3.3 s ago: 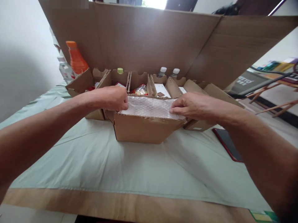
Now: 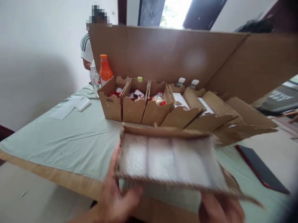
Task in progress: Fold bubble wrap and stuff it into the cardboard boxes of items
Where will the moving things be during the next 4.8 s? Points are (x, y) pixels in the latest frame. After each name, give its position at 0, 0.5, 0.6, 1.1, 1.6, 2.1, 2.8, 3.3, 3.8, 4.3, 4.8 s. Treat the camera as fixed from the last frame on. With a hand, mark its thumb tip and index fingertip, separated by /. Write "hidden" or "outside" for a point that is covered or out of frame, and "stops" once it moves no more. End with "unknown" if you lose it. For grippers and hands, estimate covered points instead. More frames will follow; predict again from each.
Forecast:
brown cardboard box: (170, 161) (142, 137) (121, 135) (61, 121) (88, 94) (92, 93) (98, 98) stops
clear bubble wrap sheet: (168, 160) (143, 138) (123, 136) (64, 116) (91, 89) (97, 86) hidden hidden hidden hidden hidden
left hand: (141, 174)/(123, 139) (126, 160)/(104, 136) (108, 158)/(84, 139) (76, 146)/(34, 139) (98, 117)/(84, 106) (107, 123)/(99, 112) (102, 124)/(102, 123) (156, 146)/(156, 138) (175, 161)/(178, 155) (174, 156)/(178, 155) (173, 156)/(177, 155)
right hand: (198, 177)/(213, 154) (167, 148)/(175, 129) (147, 138)/(152, 120) (88, 124)/(96, 110) (99, 132)/(96, 125) (102, 130)/(97, 129) (150, 140)/(145, 137) (163, 179)/(165, 163) (261, 167)/(247, 162) (224, 121)/(233, 124) unknown

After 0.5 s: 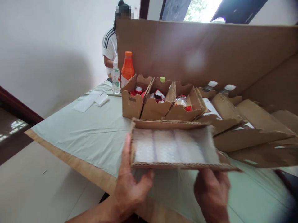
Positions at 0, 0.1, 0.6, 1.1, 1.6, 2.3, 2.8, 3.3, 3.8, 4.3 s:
brown cardboard box: (173, 147) (151, 141) (90, 117) (114, 93) (118, 92) (124, 98) stops
clear bubble wrap sheet: (171, 147) (149, 141) (90, 111) (115, 87) (121, 84) hidden hidden hidden hidden hidden
left hand: (150, 168)/(129, 138) (131, 161)/(110, 138) (98, 142)/(66, 131) (118, 116)/(106, 103) (126, 122)/(119, 110) (121, 123)/(120, 122) (175, 155)/(176, 146) (197, 176)/(200, 170) (196, 170)/(201, 170) (194, 169)/(199, 169)
right hand: (199, 164)/(211, 143) (176, 148)/(181, 128) (109, 121)/(117, 108) (117, 130)/(114, 123) (119, 129)/(115, 127) (168, 147)/(163, 143) (182, 193)/(185, 175) outside (266, 140)/(280, 146) unknown

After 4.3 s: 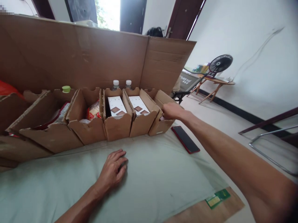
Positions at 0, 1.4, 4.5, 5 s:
clear bubble wrap sheet: hidden (90, 175) (79, 187) (79, 187)
left hand: (123, 165)/(128, 161) (81, 178)/(88, 172) outside/(110, 197) (102, 219)/(109, 195)

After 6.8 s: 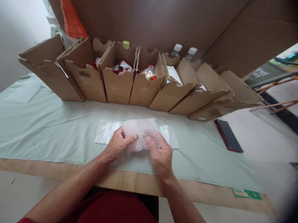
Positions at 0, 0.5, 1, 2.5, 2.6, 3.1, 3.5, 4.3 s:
clear bubble wrap sheet: (141, 133) (182, 123) (181, 134) (148, 150) stops
clear bubble wrap sheet: hidden hidden hidden hidden hidden (142, 123) (135, 146) (147, 157)
left hand: (137, 135)/(134, 127) (126, 125)/(133, 123) (120, 127)/(117, 123) (141, 160)/(147, 146) (143, 160)/(147, 146) (134, 143)/(138, 125) (135, 150)/(135, 140) (135, 160)/(147, 148)
right hand: (146, 139)/(147, 130) (217, 123)/(211, 120) (233, 139)/(225, 137) unknown

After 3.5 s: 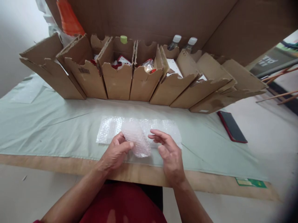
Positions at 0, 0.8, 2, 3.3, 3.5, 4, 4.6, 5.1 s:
clear bubble wrap sheet: (136, 139) (148, 149) (137, 123) (140, 120) stops
clear bubble wrap sheet: hidden hidden hidden hidden hidden (168, 41) (154, 150) (163, 164)
left hand: (136, 142)/(136, 133) (136, 150)/(148, 140) (93, 115)/(103, 105) (136, 145)/(138, 130) (136, 144)/(138, 130) (131, 136)/(133, 118) (144, 143)/(147, 136) (144, 152)/(143, 123)
right hand: (155, 144)/(152, 132) (154, 152)/(160, 154) (174, 122)/(181, 125) (149, 73)/(147, 75) unknown

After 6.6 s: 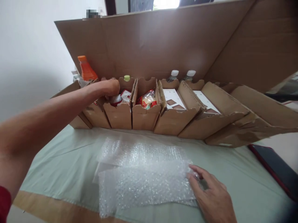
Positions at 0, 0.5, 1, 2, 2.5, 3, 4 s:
clear bubble wrap sheet: hidden hidden (124, 165) outside (143, 167) (145, 163) (145, 163)
right hand: (190, 172)/(189, 167) (197, 176)/(193, 169) (210, 192)/(209, 173) (179, 213)/(182, 209) (163, 165)/(166, 162) (149, 174)/(147, 161) (152, 174)/(149, 160)

